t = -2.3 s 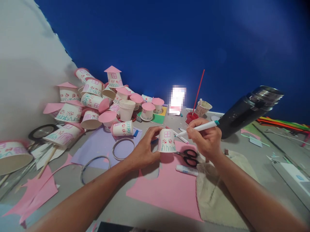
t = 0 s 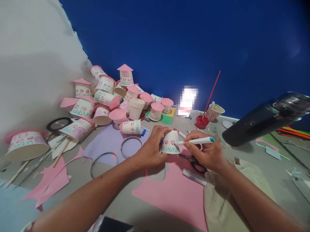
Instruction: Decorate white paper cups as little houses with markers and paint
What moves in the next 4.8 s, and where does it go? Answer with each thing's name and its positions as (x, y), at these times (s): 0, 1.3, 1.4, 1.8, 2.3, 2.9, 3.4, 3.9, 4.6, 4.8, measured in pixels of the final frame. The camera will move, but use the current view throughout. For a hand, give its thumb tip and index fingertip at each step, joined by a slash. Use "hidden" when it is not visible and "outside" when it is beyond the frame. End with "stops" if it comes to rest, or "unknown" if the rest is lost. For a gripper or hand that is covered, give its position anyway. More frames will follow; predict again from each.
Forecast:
left hand: (166, 153)/(174, 132) (170, 154)/(177, 134) (171, 154)/(177, 134) (170, 153)/(178, 135) (171, 156)/(178, 136) (169, 157)/(177, 136) (171, 159)/(177, 137) stops

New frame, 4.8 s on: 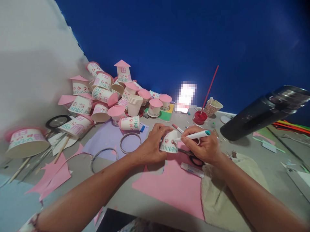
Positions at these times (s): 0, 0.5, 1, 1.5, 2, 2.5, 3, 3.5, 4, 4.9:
white paper cup with drawn windows, flowers and grass: (169, 142) (170, 139) (172, 138) stops
white marker with teal end: (193, 136) (198, 133) (199, 134) (198, 134) (202, 133) (203, 131) (201, 132) (204, 132) (199, 135) (203, 132)
right hand: (183, 137)/(182, 140) (189, 133)/(188, 136) (190, 134)/(189, 138) (190, 134)/(188, 139) (192, 132)/(192, 137) (193, 132)/(193, 136) (192, 132)/(192, 136) (193, 133)/(193, 137) (191, 135)/(190, 140) (193, 132)/(192, 137)

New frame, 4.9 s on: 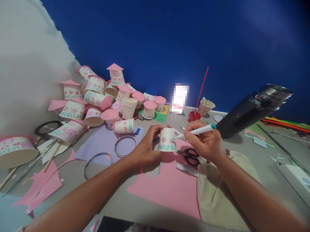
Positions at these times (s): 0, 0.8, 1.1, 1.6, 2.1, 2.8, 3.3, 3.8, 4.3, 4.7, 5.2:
white marker with teal end: (195, 132) (193, 133) (194, 134) (198, 131) (196, 133) (206, 123) (179, 131) (198, 131) (194, 134) (193, 133) (190, 135)
left hand: (166, 153)/(165, 131) (165, 153)/(166, 131) (165, 153)/(165, 131) (163, 153)/(165, 130) (163, 153)/(165, 130) (163, 151)/(165, 129) (169, 154)/(166, 123) (161, 151)/(166, 129) (162, 151)/(166, 130) (165, 153)/(167, 132) (166, 154)/(168, 133)
right hand: (186, 133)/(185, 137) (185, 134)/(184, 139) (184, 134)/(184, 139) (188, 132)/(188, 136) (185, 134)/(185, 138) (191, 123)/(187, 121) (172, 152)/(169, 125) (186, 128)/(182, 133) (183, 133)/(185, 137) (183, 133)/(185, 137) (181, 135)/(183, 139)

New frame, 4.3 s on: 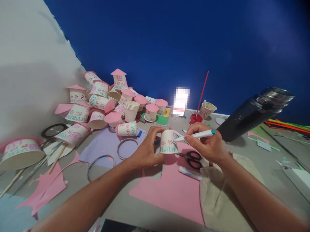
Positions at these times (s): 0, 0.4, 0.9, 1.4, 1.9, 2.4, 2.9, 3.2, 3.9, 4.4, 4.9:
left hand: (164, 154)/(168, 133) (167, 155)/(169, 134) (168, 156)/(170, 135) (166, 156)/(169, 135) (169, 156)/(169, 134) (167, 157)/(169, 136) (170, 159)/(169, 137) (169, 159)/(168, 137) (168, 158)/(169, 136) (166, 157)/(168, 136) (169, 157)/(168, 136)
right hand: (185, 136)/(187, 139) (185, 135)/(187, 140) (183, 137)/(185, 141) (184, 137)/(187, 141) (184, 137)/(186, 142) (182, 139)/(185, 144) (179, 140)/(184, 145) (181, 139)/(185, 144) stops

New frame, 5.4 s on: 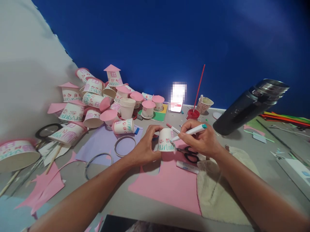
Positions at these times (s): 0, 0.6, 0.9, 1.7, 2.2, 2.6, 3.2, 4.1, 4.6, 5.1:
white paper cup with drawn windows, flowers and grass: (166, 140) (166, 136) (166, 132) (162, 136) (162, 138) (163, 139) (163, 140) (163, 142) stops
white marker with teal end: (189, 133) (195, 122) (181, 124) (191, 131) (186, 135) (186, 134) (188, 133) (184, 136) (183, 137) (186, 137)
left hand: (165, 152)/(165, 132) (160, 150)/(163, 126) (162, 146)/(161, 122) (160, 147)/(163, 127) (160, 149)/(164, 128) (161, 150)/(164, 130) (161, 151)/(165, 130) (162, 153)/(167, 132) stops
right hand: (179, 133)/(182, 137) (185, 122)/(180, 117) (172, 146)/(170, 120) (180, 131)/(176, 133) (176, 135)/(178, 139) (177, 134)/(178, 138) (179, 133)/(179, 138) (175, 137)/(177, 141) stops

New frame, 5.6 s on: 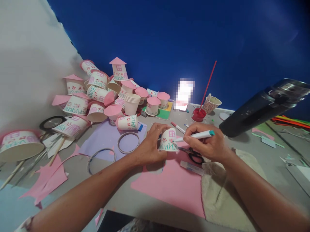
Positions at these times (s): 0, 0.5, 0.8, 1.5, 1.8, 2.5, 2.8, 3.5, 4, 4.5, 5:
white marker with teal end: (195, 136) (197, 135) (197, 135) (197, 135) (196, 137) (201, 134) (204, 132) (202, 134) (200, 135) (202, 133) (199, 136)
right hand: (184, 137)/(187, 141) (186, 136)/(188, 140) (186, 135)/(188, 140) (186, 136)/(188, 140) (184, 137)/(187, 141) (190, 133)/(191, 137) (193, 130)/(195, 136) (192, 133)/(194, 138) (191, 134)/(193, 139) (191, 133)/(193, 137) (189, 136)/(191, 141)

